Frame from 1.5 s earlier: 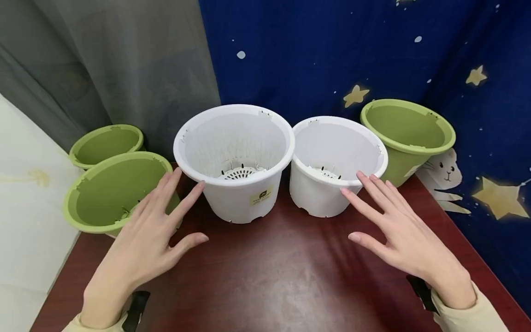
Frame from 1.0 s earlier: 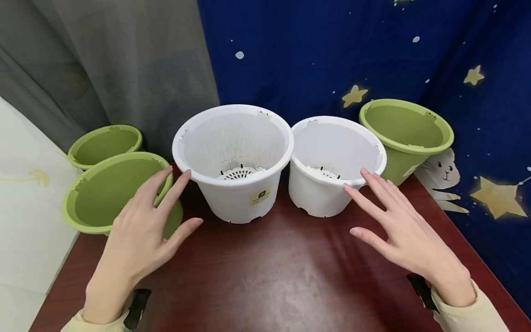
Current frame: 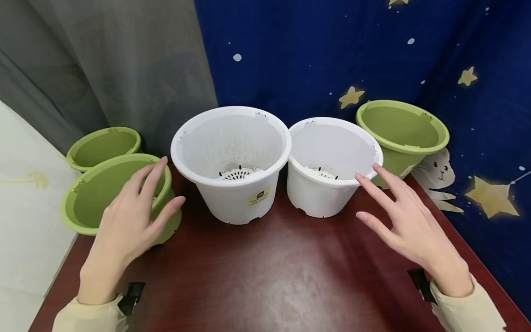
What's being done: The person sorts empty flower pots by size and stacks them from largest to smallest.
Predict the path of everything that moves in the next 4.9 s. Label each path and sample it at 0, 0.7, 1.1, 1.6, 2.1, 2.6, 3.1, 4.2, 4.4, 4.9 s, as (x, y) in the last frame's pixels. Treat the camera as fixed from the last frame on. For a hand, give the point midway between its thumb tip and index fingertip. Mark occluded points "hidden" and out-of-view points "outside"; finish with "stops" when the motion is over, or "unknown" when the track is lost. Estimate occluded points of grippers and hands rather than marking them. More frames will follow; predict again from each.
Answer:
left hand: (169, 181) (164, 171) (162, 165) (165, 161) (168, 156) (171, 153) (174, 151) stops
right hand: (354, 197) (363, 189) (371, 179) (377, 170) (382, 163) (385, 160) (382, 157) (375, 155) (372, 155) (368, 157)

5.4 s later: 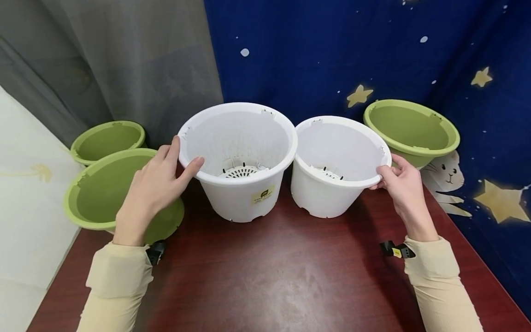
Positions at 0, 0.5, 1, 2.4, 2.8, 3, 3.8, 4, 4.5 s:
smaller white flower pot: (339, 166) (341, 167) (345, 172) (359, 158) (362, 150) (365, 148) (372, 135) (373, 128) (372, 118)
right hand: (378, 160) (381, 162) (389, 166) (409, 155) (413, 147) (418, 142) (431, 123) (434, 116) (441, 101)

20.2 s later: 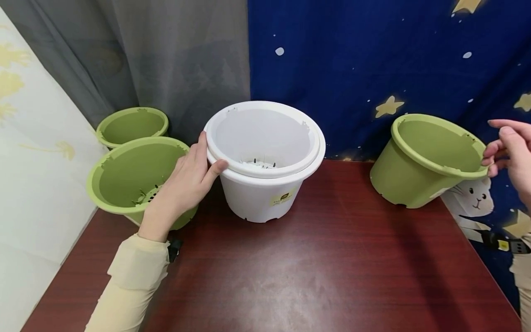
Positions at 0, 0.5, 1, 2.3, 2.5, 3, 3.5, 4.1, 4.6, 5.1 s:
right hand: (493, 124) (501, 131) (507, 139) (496, 159) (493, 160) (484, 160) (474, 165) (477, 161) (485, 166) (487, 166)

